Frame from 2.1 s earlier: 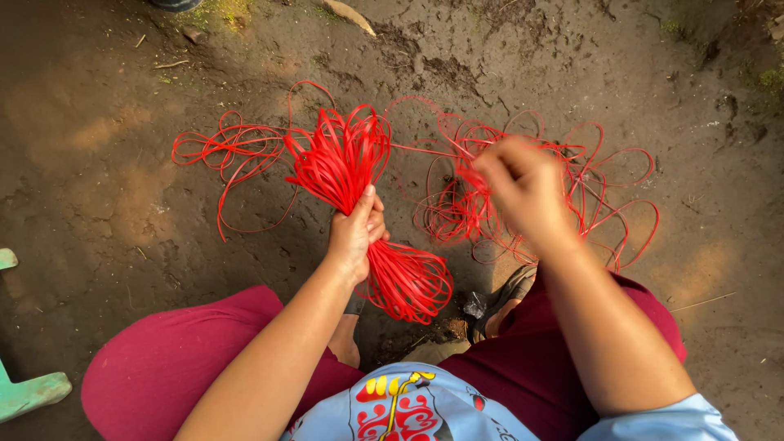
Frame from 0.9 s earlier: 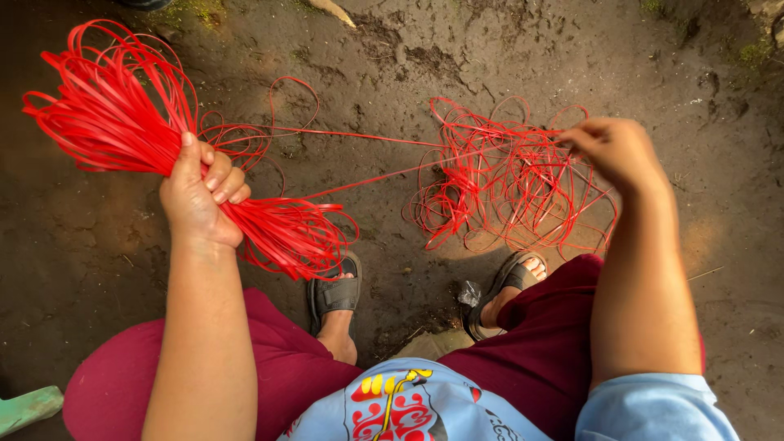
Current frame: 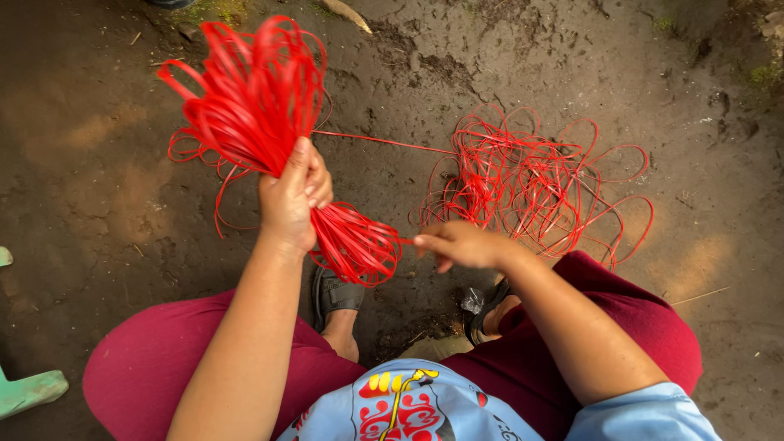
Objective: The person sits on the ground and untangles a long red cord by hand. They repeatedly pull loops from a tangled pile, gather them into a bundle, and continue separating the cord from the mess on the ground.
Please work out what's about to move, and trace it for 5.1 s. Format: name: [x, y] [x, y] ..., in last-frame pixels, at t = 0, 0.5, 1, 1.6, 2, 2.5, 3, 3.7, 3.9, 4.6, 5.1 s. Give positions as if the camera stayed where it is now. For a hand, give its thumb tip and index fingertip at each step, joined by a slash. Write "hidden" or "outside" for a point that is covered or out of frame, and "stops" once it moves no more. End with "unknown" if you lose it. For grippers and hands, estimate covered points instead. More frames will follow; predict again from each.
long red plastic cord: [279, 159] [348, 173] [406, 210] [359, 195] [343, 196] [276, 169] [301, 159] [383, 200] [333, 179] [360, 201] [297, 173]
left hand: [300, 137]/[310, 168] [371, 172]/[377, 177] [414, 222]/[411, 227] [384, 188]/[387, 212] [361, 178]/[371, 205] [289, 145]/[310, 173] [326, 146]/[327, 180] [405, 207]/[402, 214] [362, 172]/[358, 192] [390, 196]/[387, 202] [316, 154]/[319, 178]
right hand: [421, 241]/[421, 252] [426, 241]/[434, 239] [432, 224]/[438, 216] [471, 189]/[464, 192] [392, 250]/[394, 245] [431, 257]/[434, 262] [552, 170]/[549, 171] [488, 160]/[496, 150] [614, 92]/[641, 93] [399, 249]/[403, 238] [442, 226]/[452, 224]

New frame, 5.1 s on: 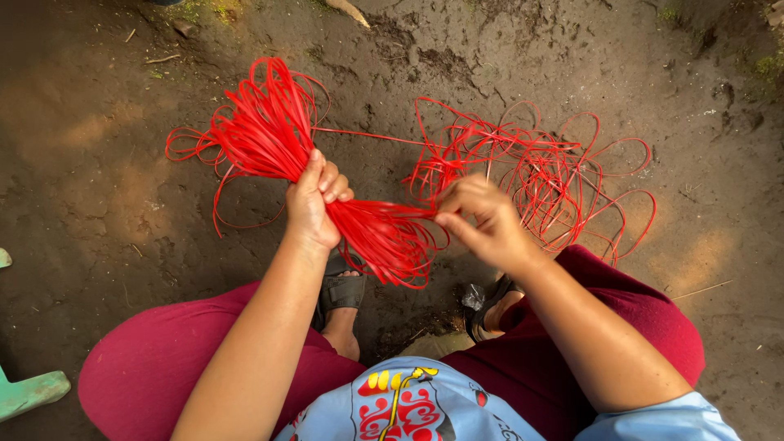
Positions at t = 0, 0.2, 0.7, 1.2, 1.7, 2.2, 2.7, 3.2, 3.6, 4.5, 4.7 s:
long red plastic cord: [294, 169] [264, 162] [301, 167] [384, 201] [384, 203] [254, 171] [344, 192] [340, 188] [276, 169] [182, 147] [280, 153]
left hand: [312, 150]/[316, 174] [285, 138]/[289, 161] [328, 153]/[337, 171] [401, 198]/[410, 197] [411, 209]/[409, 216] [271, 145]/[286, 174] [361, 174]/[383, 188] [365, 179]/[361, 186] [287, 144]/[312, 177] [195, 120]/[214, 160] [314, 141]/[316, 162]
right hand: [441, 221]/[451, 219] [502, 178]/[501, 180] [603, 141]/[606, 139] [416, 221]/[422, 210] [454, 158]/[468, 153] [680, 79]/[680, 83] [412, 238]/[409, 227] [426, 250]/[421, 244] [492, 197]/[489, 199] [654, 160]/[654, 159] [551, 167]/[549, 156]

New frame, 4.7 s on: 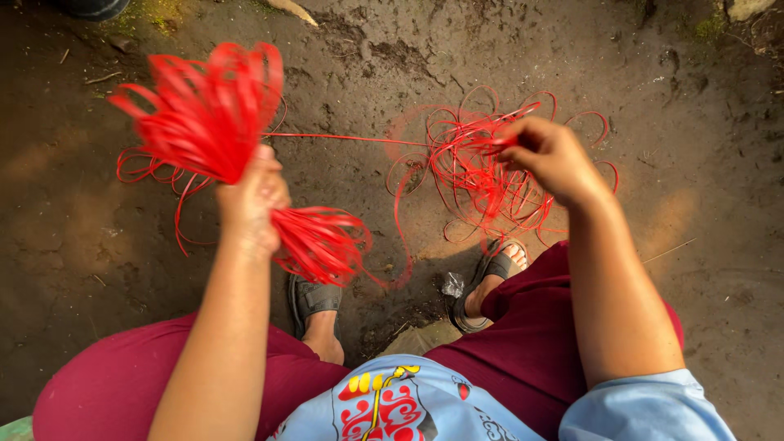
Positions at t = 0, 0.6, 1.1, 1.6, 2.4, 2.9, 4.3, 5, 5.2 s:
long red plastic cord: [229, 167] [364, 195] [300, 178] [230, 180] [313, 205] [262, 173] [354, 199] [368, 207] [346, 194]
left hand: [264, 150]/[270, 172] [391, 204]/[392, 203] [330, 173]/[324, 191] [266, 168]/[265, 189] [336, 209]/[344, 204] [298, 177]/[290, 190] [380, 204]/[382, 219] [394, 218]/[389, 232] [372, 204]/[366, 219]
right hand: [505, 151]/[502, 141] [431, 208]/[431, 198] [495, 165]/[495, 166] [667, 138]/[663, 133] [422, 199]/[422, 197] [565, 107]/[557, 116] [434, 206]/[435, 201] [414, 227]/[420, 214] [460, 186]/[468, 175]

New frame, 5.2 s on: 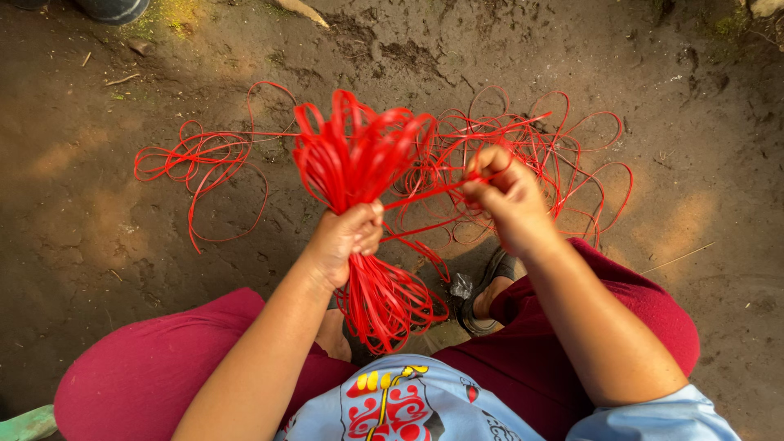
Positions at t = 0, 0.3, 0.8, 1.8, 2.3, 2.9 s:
long red plastic cord: [352, 196] [275, 174] [128, 203] [375, 206] [200, 176] [301, 188]
left hand: [377, 206]/[372, 221] [301, 174]/[302, 187] [136, 181]/[150, 189] [398, 216]/[404, 215] [236, 162]/[232, 163] [340, 179]/[335, 170]
right hand: [467, 188]/[475, 178] [559, 150]/[573, 142] [691, 98]/[706, 90] [455, 219]/[457, 198] [575, 154]/[584, 143] [480, 197]/[487, 174]

